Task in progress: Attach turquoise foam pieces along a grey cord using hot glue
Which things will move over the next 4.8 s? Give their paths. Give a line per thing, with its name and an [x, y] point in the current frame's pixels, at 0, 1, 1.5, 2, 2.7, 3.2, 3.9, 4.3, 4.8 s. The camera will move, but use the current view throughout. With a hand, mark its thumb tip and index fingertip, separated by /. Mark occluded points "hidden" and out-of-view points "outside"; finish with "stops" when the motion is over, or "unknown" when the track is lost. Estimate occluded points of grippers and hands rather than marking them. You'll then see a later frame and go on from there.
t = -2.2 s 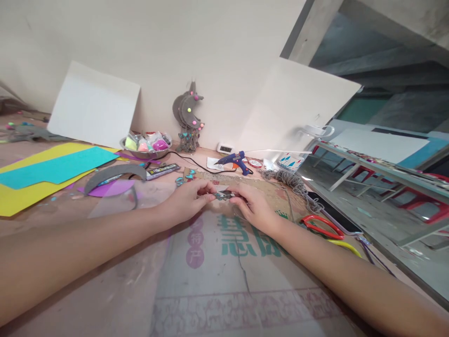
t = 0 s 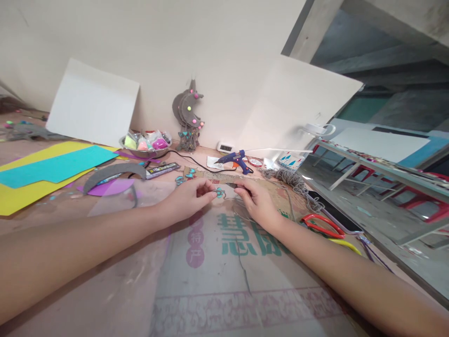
blue hot glue gun: [235, 158] [235, 158] [235, 158] [235, 158] [234, 156] [243, 154] [254, 187] [250, 195] [249, 195]
pink utility knife: [235, 186] [252, 186] [252, 186] [252, 186] [252, 186] [252, 186] hidden hidden hidden
right hand: [236, 188]/[232, 188] [248, 177]/[245, 172] [225, 200]/[226, 206] [257, 171]/[257, 173] [235, 165]/[236, 161] [241, 163]/[242, 161] [246, 193]/[246, 200] [243, 202]/[247, 205] [242, 202]/[244, 202]

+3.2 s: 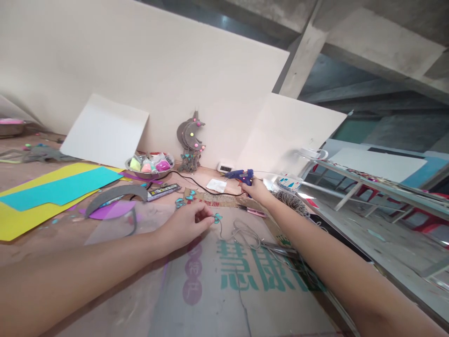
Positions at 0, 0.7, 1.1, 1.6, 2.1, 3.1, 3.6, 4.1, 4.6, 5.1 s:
blue hot glue gun: [242, 176] [253, 212] [249, 220] stops
right hand: [240, 185]/[241, 183] [245, 219]/[245, 225] [242, 228]/[246, 231] [241, 228]/[243, 228] [241, 228]/[242, 225] [241, 227]/[240, 223] stops

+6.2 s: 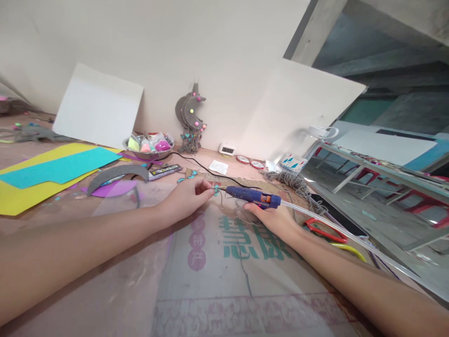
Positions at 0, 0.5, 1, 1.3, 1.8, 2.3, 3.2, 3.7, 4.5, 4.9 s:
turquoise foam flower with grey cord: [216, 189] [217, 190] [217, 192] [217, 192] [215, 186] [220, 195] [220, 192] [219, 191] [219, 193] [222, 198]
blue hot glue gun: [252, 197] [253, 196] [252, 196] [252, 197] [253, 196] [260, 160] [235, 160] stops
left hand: [214, 191]/[210, 194] [214, 192]/[210, 196] [215, 193]/[210, 197] [216, 193]/[210, 197] [214, 189]/[209, 193] [216, 197]/[214, 200] [215, 194]/[212, 198] [216, 192]/[213, 196] [215, 194]/[213, 198] [217, 199]/[215, 203]
right hand: [244, 203]/[244, 198] [245, 202]/[244, 200] [245, 202]/[243, 200] [245, 203]/[245, 202] [246, 202]/[246, 201] [254, 167]/[249, 172] [242, 176]/[245, 173] [219, 201]/[227, 190] [228, 192]/[228, 189] [227, 192]/[228, 196]

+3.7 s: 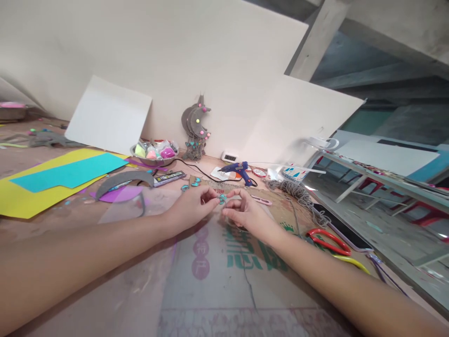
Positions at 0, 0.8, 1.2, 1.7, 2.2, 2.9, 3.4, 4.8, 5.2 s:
left hand: [220, 201]/[217, 204] [219, 202]/[217, 206] [221, 207]/[219, 211] [220, 206]/[220, 208] [223, 207]/[222, 205] [222, 206]/[225, 207] [222, 207]/[227, 207] [220, 205]/[215, 216] [221, 204]/[221, 216]
right hand: [222, 210]/[230, 198] [232, 201]/[231, 197] [231, 200]/[232, 204] [229, 199]/[229, 199] [226, 202]/[226, 208] [226, 205]/[223, 205] [230, 203]/[227, 208] [229, 204]/[220, 201] [230, 201]/[224, 201]

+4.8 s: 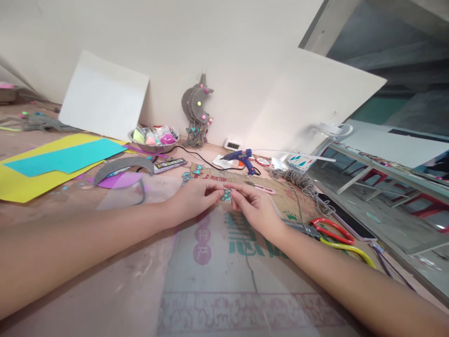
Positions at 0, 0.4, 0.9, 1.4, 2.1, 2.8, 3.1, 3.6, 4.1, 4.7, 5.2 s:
left hand: [222, 192]/[218, 204] [224, 191]/[224, 204] [224, 194]/[227, 207] [223, 195]/[229, 207] [226, 194]/[223, 206] [223, 187]/[219, 203] [227, 196]/[224, 197] [225, 196]/[223, 201] [226, 191]/[221, 199] [224, 188]/[219, 195] [223, 186]/[220, 194]
right hand: [232, 192]/[223, 188] [234, 188]/[227, 189] [232, 189]/[230, 193] [229, 191]/[230, 194] [234, 187]/[229, 192] [229, 191]/[231, 195] [231, 189]/[232, 194] [230, 192]/[228, 193] [229, 194]/[227, 200] [260, 177]/[252, 185] [243, 184]/[239, 191]

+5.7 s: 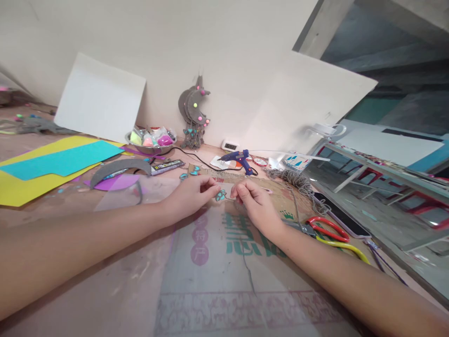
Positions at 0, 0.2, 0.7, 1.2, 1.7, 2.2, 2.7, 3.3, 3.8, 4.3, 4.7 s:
turquoise foam flower with grey cord: [221, 196] [221, 196] [222, 197] [225, 194] [225, 191] [227, 190] [227, 189] [236, 183] [232, 187] [224, 188] [227, 192]
left hand: [220, 187]/[217, 195] [222, 189]/[219, 196] [222, 187]/[221, 197] [214, 178]/[211, 193] [220, 197]/[218, 202] [220, 196]/[220, 205] [215, 188]/[215, 196] [229, 202]/[222, 222] [229, 199]/[223, 203] [220, 191]/[215, 198] [220, 192]/[217, 199]
right hand: [237, 186]/[235, 197] [230, 192]/[227, 189] [226, 196]/[226, 204] [229, 192]/[228, 201] [231, 190]/[228, 195] [232, 188]/[229, 195] [232, 187]/[231, 192] [240, 180]/[240, 188] [237, 183]/[235, 191] [257, 168]/[251, 161] [255, 188]/[254, 188]

